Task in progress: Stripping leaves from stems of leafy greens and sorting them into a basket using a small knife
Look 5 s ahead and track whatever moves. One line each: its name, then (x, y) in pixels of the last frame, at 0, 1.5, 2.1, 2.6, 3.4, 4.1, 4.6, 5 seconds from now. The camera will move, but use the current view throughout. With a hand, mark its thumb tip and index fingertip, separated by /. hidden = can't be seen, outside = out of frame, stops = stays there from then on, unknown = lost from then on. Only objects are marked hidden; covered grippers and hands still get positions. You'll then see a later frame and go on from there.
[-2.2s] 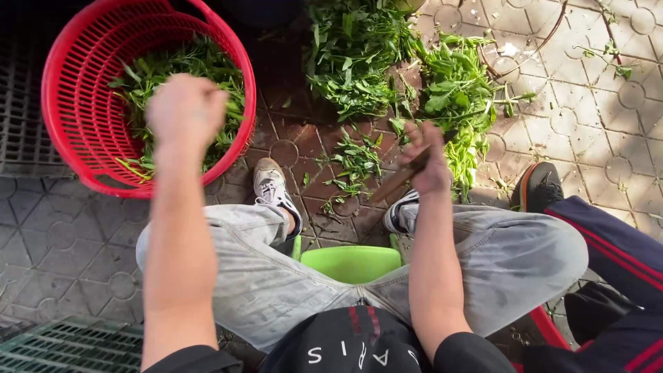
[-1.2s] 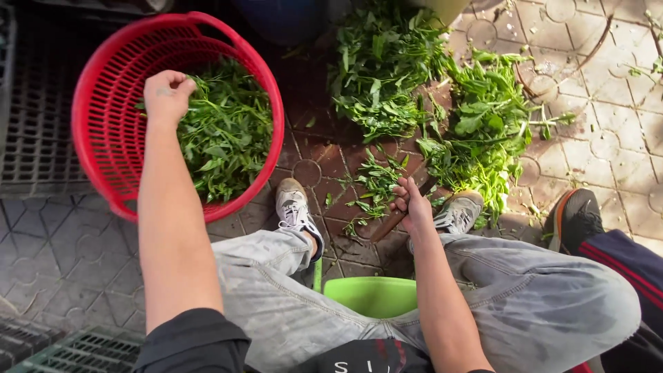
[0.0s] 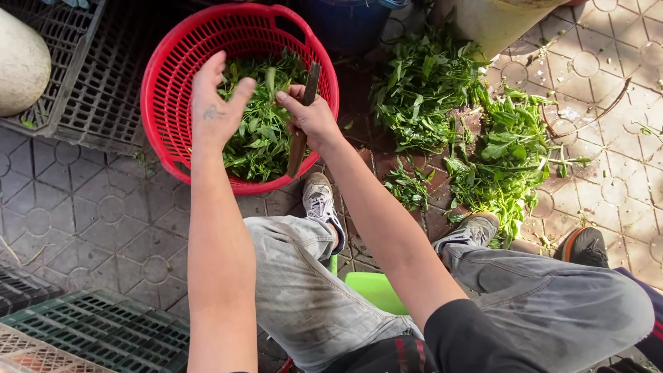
small knife with wooden handle: (304, 119) (447, 223) (445, 199) (463, 207) (467, 204) (424, 204) (356, 233) (392, 225)
left hand: (254, 86)/(231, 70) (308, 124)/(290, 86) (417, 173)/(421, 157) (416, 155)/(408, 155) (426, 163)/(427, 171) (364, 156)/(362, 119) (376, 171)/(377, 132) (380, 176)/(382, 135)
right hand: (276, 93)/(281, 94) (449, 204)/(451, 209) (435, 186)/(435, 185) (499, 176)/(460, 174) (508, 174)/(491, 169) (416, 200)/(422, 201) (358, 227)/(361, 226) (394, 222)/(390, 220)

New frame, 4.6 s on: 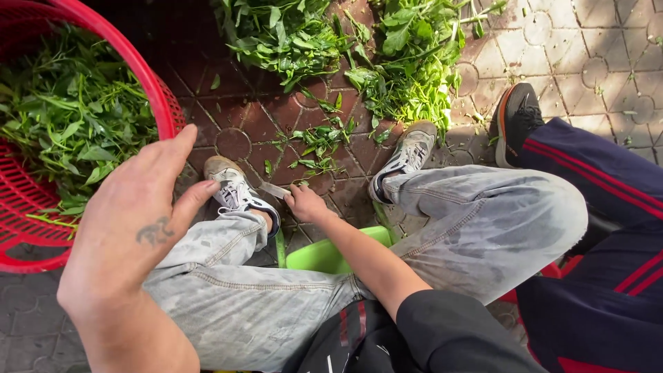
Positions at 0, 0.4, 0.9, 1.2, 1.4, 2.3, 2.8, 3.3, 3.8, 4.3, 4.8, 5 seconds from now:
small knife with wooden handle: (287, 197) (322, 168) (373, 94) (335, 95) (346, 92) (342, 154) (365, 145) (362, 73) (333, 96) (344, 97) (363, 120) (354, 126)
small bunch of leafy green stems: (295, 54) (295, 54) (295, 54) (295, 54) (295, 54) (295, 54) (295, 54) (295, 54) (276, 82) (275, 96) stops
small heap of leaf scraps: (320, 145) (321, 139) (374, 71) hidden hidden hidden hidden hidden hidden hidden hidden hidden
left hand: (212, 187)/(191, 129) (224, 187)/(202, 128) (234, 187)/(217, 131) (226, 194)/(208, 141) (236, 175)/(220, 125) (301, 102)/(294, 99) (201, 116)/(197, 124) (214, 196)/(192, 138) (227, 187)/(209, 130) (239, 163)/(230, 119) (308, 120)/(307, 105) (311, 125)/(313, 117)
right hand: (285, 193)/(290, 185) (323, 165)/(319, 164) (381, 59)/(369, 65) (331, 69)/(331, 78) (327, 83)/(330, 93) (345, 119)/(327, 112) (390, 110)/(368, 121) (354, 53)/(355, 49) (318, 105)/(315, 102) (322, 102)/(317, 93) (338, 110)/(332, 101) (329, 110)/(324, 101)

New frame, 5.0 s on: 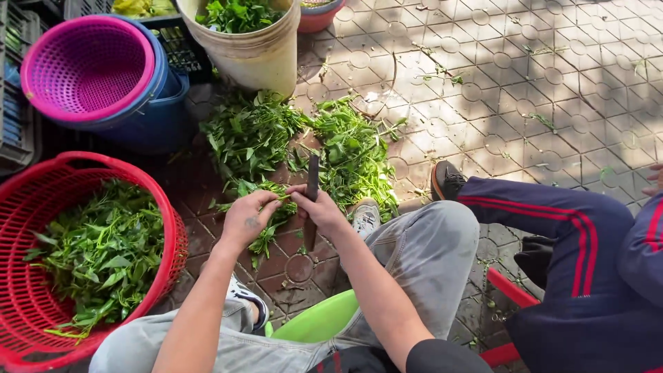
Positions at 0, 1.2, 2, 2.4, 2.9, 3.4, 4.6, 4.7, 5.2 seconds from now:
small knife with wooden handle: (312, 201) (332, 216) (286, 258) (312, 209) (314, 215) (316, 215) (293, 212) (306, 215) (309, 214)
left hand: (279, 203)/(281, 200) (162, 230)/(140, 208) (199, 241)/(186, 206) (233, 228)/(230, 211) (274, 206)/(269, 212) (292, 228)/(280, 199) (206, 229)/(190, 195) (219, 229)/(207, 198) (272, 225)/(269, 216)
right hand: (291, 193)/(287, 188) (315, 216)/(324, 207) (279, 260)/(280, 254) (296, 216)/(295, 211) (314, 188)/(294, 195) (327, 181)/(315, 183) (278, 215)/(281, 217) (284, 213)/(288, 212) (289, 201)/(289, 204)

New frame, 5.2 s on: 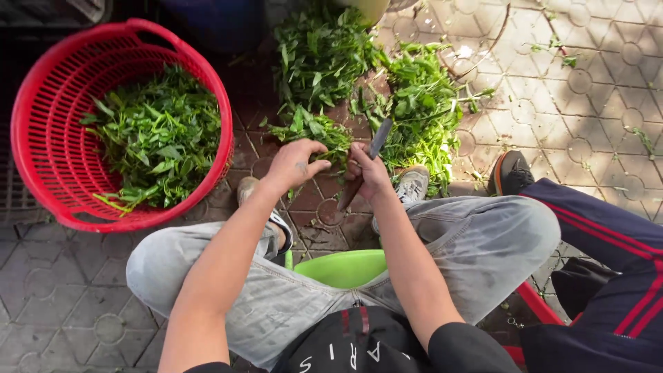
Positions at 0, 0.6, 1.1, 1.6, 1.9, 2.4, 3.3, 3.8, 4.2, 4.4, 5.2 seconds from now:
small knife with wooden handle: (367, 163) (349, 166) (418, 162) (374, 201) (368, 185) (370, 153) (355, 155) (358, 165) (386, 164) (362, 154) (357, 175)
left hand: (328, 162)/(327, 152) (323, 151)/(322, 156) (322, 152)/(324, 154) (251, 150)/(234, 115) (285, 165)/(284, 129) (327, 148)/(326, 144) (338, 139)/(339, 141) (340, 138)/(340, 143) (336, 138)/(336, 144) (333, 134)/(334, 142) (173, 127)/(128, 96)
right hand: (351, 143)/(350, 146) (346, 150)/(345, 139) (440, 142)/(422, 146) (371, 183)/(375, 175) (355, 180)/(359, 178) (348, 154)/(351, 146) (361, 144)/(354, 132) (364, 138)/(359, 129) (412, 140)/(392, 142) (377, 136)/(365, 123) (351, 151)/(349, 162)

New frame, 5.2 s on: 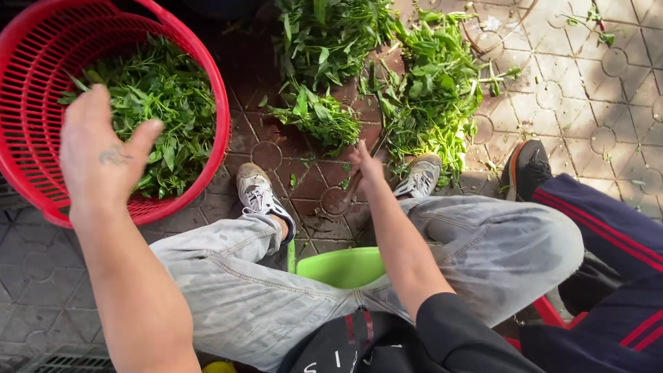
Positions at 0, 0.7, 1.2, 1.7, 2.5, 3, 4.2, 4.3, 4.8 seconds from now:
small knife with wooden handle: (365, 166) (372, 147) (347, 186) (350, 156) (383, 158) (390, 148) (373, 143) (378, 143) (374, 157)
left hand: (161, 126)/(104, 89) (259, 166)/(249, 115) (260, 168)/(251, 119) (284, 149)/(277, 111) (311, 125)/(307, 129) (347, 141)/(352, 144) (279, 113)/(277, 93) (312, 129)/(313, 121) (341, 130)/(339, 133)
right hand: (360, 140)/(356, 151) (354, 138)/(362, 134) (333, 178)/(335, 174) (334, 156)/(337, 154) (401, 123)/(370, 128) (430, 113)/(408, 114) (351, 138)/(352, 132) (356, 133)/(356, 129) (387, 128)/(369, 122)

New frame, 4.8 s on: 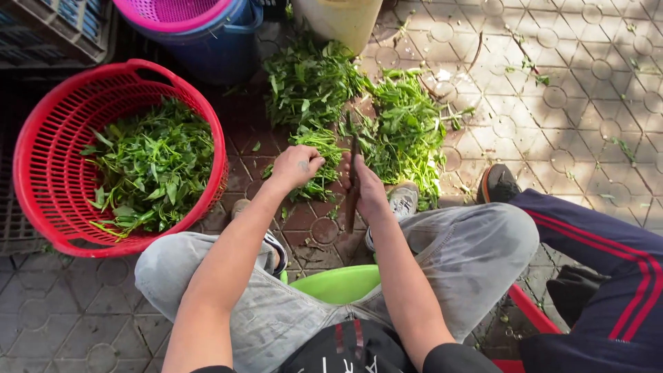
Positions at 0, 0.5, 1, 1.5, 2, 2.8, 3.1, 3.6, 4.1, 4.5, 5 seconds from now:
small knife with wooden handle: (352, 181) (380, 190) (339, 203) (347, 184) (351, 188) (366, 204) (311, 220) (351, 188) (340, 203) (355, 203) (340, 203)
left hand: (322, 162)/(320, 165) (271, 154)/(270, 153) (246, 173)/(238, 140) (282, 178)/(283, 161) (311, 170)/(308, 171) (255, 171)/(254, 171) (211, 148)/(188, 119) (310, 180)/(306, 174) (317, 171)/(311, 175) (211, 158)/(188, 146) (264, 172)/(261, 144)
right hand: (359, 155)/(345, 154) (408, 160)/(389, 168) (334, 203)/(337, 194) (330, 189)/(331, 184) (357, 156)/(337, 161) (374, 173)/(370, 180) (310, 221)/(308, 209) (327, 187)/(330, 177) (335, 166)/(330, 161) (353, 174)/(347, 182) (329, 200)/(328, 196)

